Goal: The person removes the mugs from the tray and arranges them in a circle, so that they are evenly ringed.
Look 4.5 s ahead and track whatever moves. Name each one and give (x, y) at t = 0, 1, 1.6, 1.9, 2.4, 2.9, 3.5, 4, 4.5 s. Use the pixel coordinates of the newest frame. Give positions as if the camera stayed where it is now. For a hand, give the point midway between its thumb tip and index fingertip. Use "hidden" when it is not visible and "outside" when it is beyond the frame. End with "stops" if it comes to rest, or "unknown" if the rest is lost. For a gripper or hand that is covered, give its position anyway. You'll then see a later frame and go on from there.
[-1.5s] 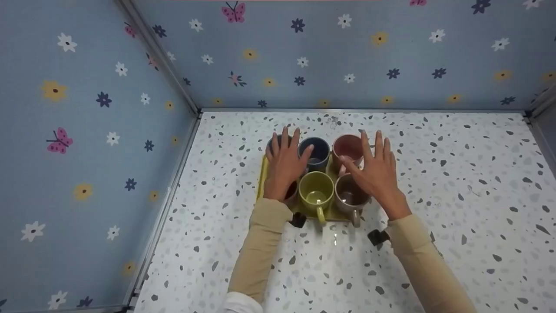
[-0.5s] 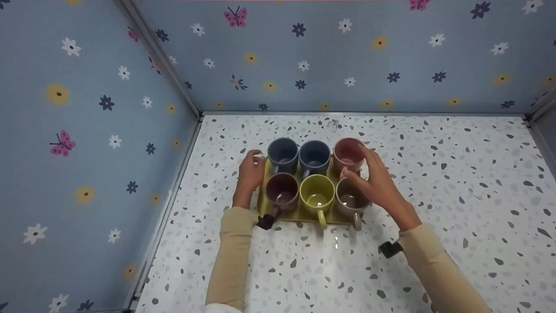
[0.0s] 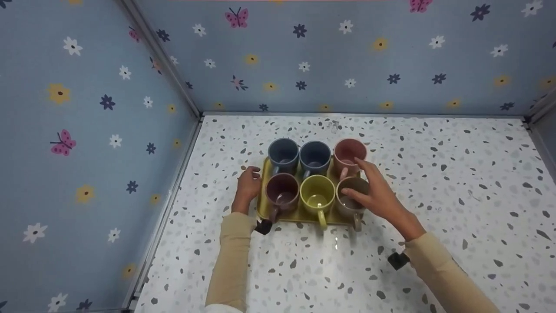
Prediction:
beige mug: (351, 197) (351, 197) (352, 196) (352, 196) (352, 196) (353, 196) (361, 193) (374, 186) (387, 180)
left hand: (253, 170) (252, 196) stops
right hand: (342, 170) (343, 188) (344, 189) (343, 189) (343, 189) (343, 189) (354, 186) (368, 179) (383, 172)

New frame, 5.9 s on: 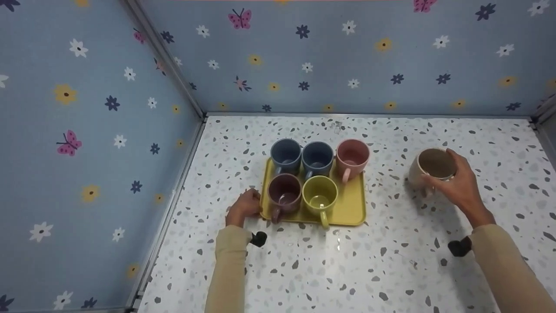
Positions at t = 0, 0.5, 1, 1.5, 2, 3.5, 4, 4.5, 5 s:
beige mug: (433, 169) (444, 167) (446, 165) stops
right hand: (430, 159) (442, 156) (443, 154) (444, 153) (444, 152) (443, 150) stops

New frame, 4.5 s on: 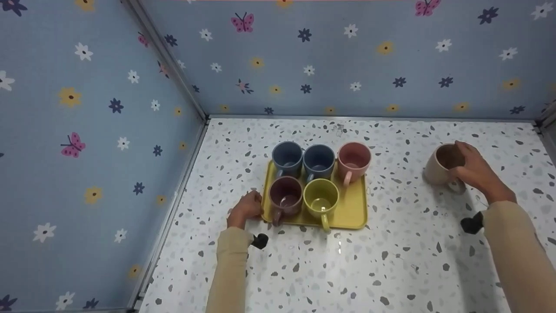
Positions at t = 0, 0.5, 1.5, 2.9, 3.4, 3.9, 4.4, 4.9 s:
right hand: (446, 152) (446, 150) (425, 140) (374, 152) (360, 156) (355, 154) (349, 153) (349, 152)

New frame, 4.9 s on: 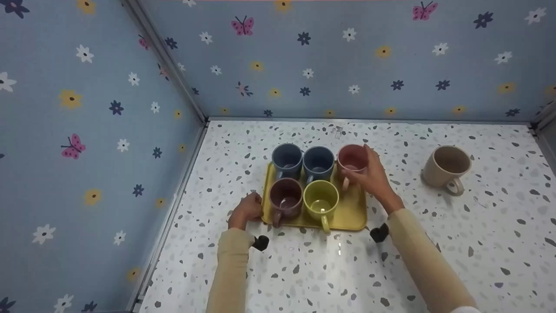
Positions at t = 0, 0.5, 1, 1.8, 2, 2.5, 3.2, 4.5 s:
pink mug: (353, 162) (353, 164) (354, 164) (362, 165) (366, 165) (378, 169) (394, 176) (422, 188)
right hand: (348, 154) (348, 156) (348, 158) (356, 157) (361, 159) (373, 162) (389, 168) (415, 179)

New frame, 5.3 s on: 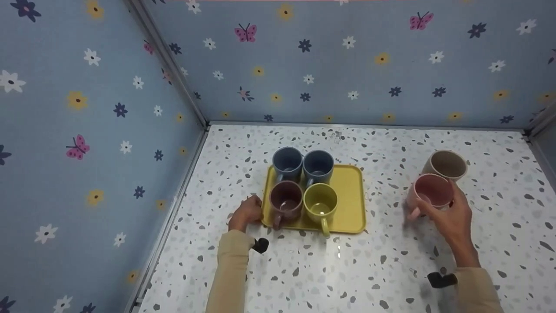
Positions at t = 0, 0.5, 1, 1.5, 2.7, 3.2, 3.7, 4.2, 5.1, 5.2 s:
pink mug: (429, 195) (433, 196) (436, 196) (439, 197) hidden (447, 199) stops

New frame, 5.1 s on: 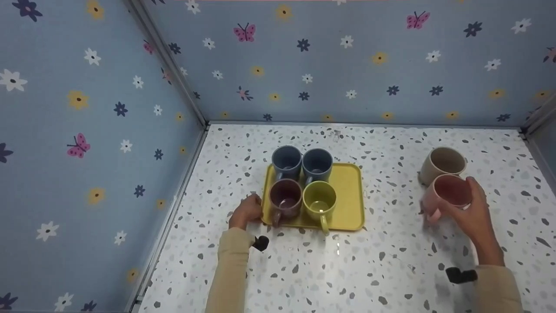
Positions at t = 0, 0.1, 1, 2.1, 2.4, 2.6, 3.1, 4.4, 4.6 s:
right hand: (449, 183) (450, 182) (426, 169) (369, 173) (362, 175) (357, 178) (344, 183) (317, 195) (315, 193)

